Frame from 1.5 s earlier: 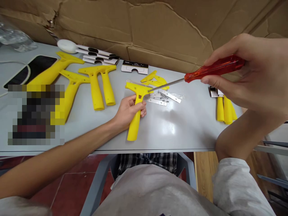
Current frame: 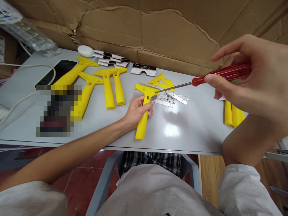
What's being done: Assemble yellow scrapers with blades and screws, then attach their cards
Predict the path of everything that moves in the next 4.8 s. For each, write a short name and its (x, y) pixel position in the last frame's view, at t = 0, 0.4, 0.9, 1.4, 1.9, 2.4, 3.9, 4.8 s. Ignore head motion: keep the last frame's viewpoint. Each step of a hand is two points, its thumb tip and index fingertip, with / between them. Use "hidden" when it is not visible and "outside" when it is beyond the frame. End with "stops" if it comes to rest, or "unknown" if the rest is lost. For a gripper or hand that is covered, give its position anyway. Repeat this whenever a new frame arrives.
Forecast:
yellow plastic scraper: (146, 106) (146, 106) (145, 105) (145, 105) (145, 105) (147, 107) (162, 123) (167, 123)
red-handled screwdriver: (207, 79) (206, 79) (206, 82) (222, 83) (200, 88) (193, 93) (194, 104) (194, 104)
left hand: (156, 106)/(151, 105) (156, 106)/(149, 104) (156, 106)/(149, 104) (156, 106)/(150, 104) (158, 105)/(152, 101) (151, 95)/(158, 99) (157, 110)/(159, 106) (158, 110)/(159, 103)
right hand: (209, 75)/(212, 65) (206, 75)/(213, 68) (205, 89)/(208, 78) (221, 88)/(226, 76) (200, 92)/(204, 90) (195, 97)/(195, 95) (175, 112)/(175, 109) (182, 101)/(178, 101)

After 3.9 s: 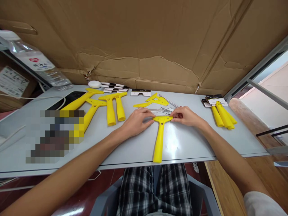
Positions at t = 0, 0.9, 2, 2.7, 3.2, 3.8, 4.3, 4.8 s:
yellow plastic scraper: (161, 133) (165, 132) (166, 132) (165, 130) (165, 130) (166, 126) (168, 129) (166, 132)
left hand: (154, 120)/(156, 118) (155, 121)/(155, 116) (156, 120)/(156, 117) (151, 122)/(151, 115) (152, 128)/(150, 117) (152, 123)/(150, 111) (159, 122)/(161, 115) (162, 124)/(161, 116)
right hand: (171, 121)/(170, 118) (176, 111)/(172, 112) (176, 111)/(170, 112) (174, 124)/(172, 114) (171, 125)/(172, 123) (165, 127)/(164, 118) (167, 133)/(165, 126) (174, 114)/(169, 114)

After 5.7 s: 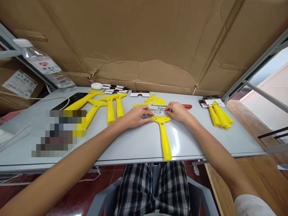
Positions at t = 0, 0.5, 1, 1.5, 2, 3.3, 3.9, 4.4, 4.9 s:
yellow plastic scraper: (163, 133) (162, 132) (162, 131) (162, 131) (162, 131) (162, 131) (161, 127) stops
left hand: (154, 120)/(155, 116) (153, 119)/(153, 116) (153, 119)/(154, 115) (153, 119)/(154, 116) (152, 119)/(153, 115) (153, 118)/(153, 115) (149, 126)/(149, 116) (149, 133)/(149, 123) (160, 125)/(154, 117)
right hand: (167, 111)/(165, 113) (169, 111)/(167, 113) (168, 111)/(166, 113) (165, 117)/(163, 119) (172, 115)/(165, 118) (172, 115)/(164, 117) (173, 122)/(170, 117) (173, 131)/(173, 120) (174, 131)/(171, 123)

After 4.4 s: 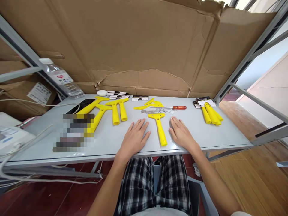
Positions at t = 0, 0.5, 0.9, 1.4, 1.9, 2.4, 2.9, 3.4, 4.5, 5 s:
yellow plastic scraper: (159, 125) (160, 125) (157, 129) (146, 124) (149, 111) (153, 121) (156, 124) (154, 125) (154, 124) (151, 121)
left hand: (149, 131)/(149, 122) (158, 123)/(152, 117) (158, 124)/(159, 118) (152, 119)/(158, 112) (152, 109)/(152, 101) (159, 117)/(157, 107) (163, 121)/(160, 112) (162, 119)/(159, 113) (160, 119)/(158, 113) (156, 116)/(152, 110)
right hand: (170, 128)/(169, 119) (170, 129)/(168, 122) (170, 129)/(168, 122) (171, 117)/(169, 117) (167, 113)/(165, 114) (163, 108)/(163, 110) (162, 111)/(163, 113) (159, 110)/(160, 113) (164, 104)/(164, 108) (177, 108)/(176, 107)

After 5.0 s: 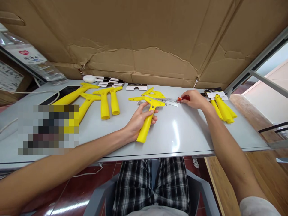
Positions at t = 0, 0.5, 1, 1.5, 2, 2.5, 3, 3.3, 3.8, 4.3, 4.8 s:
red-handled screwdriver: (179, 99) (195, 81) (190, 85) (189, 84) (165, 64) (169, 68) (169, 69) (170, 69) (172, 70) stops
right hand: (181, 100)/(180, 100) (201, 76)/(205, 73) (195, 79)/(199, 76) (191, 78)/(199, 72) (168, 65)/(171, 48) (174, 64)/(173, 50) (175, 65)/(171, 52) (181, 69)/(172, 49) (180, 69)/(177, 53) (177, 70)/(180, 55) (175, 68)/(182, 57)

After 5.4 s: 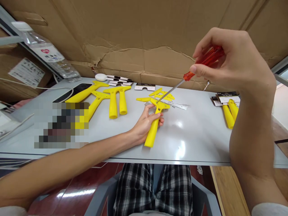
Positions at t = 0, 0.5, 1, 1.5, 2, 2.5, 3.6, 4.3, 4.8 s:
right hand: (194, 73)/(199, 61) (192, 72)/(200, 58) (193, 73)/(198, 61) (195, 72)/(197, 57) (195, 75)/(195, 58) (198, 76)/(195, 53) (192, 74)/(197, 63) (194, 74)/(200, 68) (200, 78)/(198, 62)

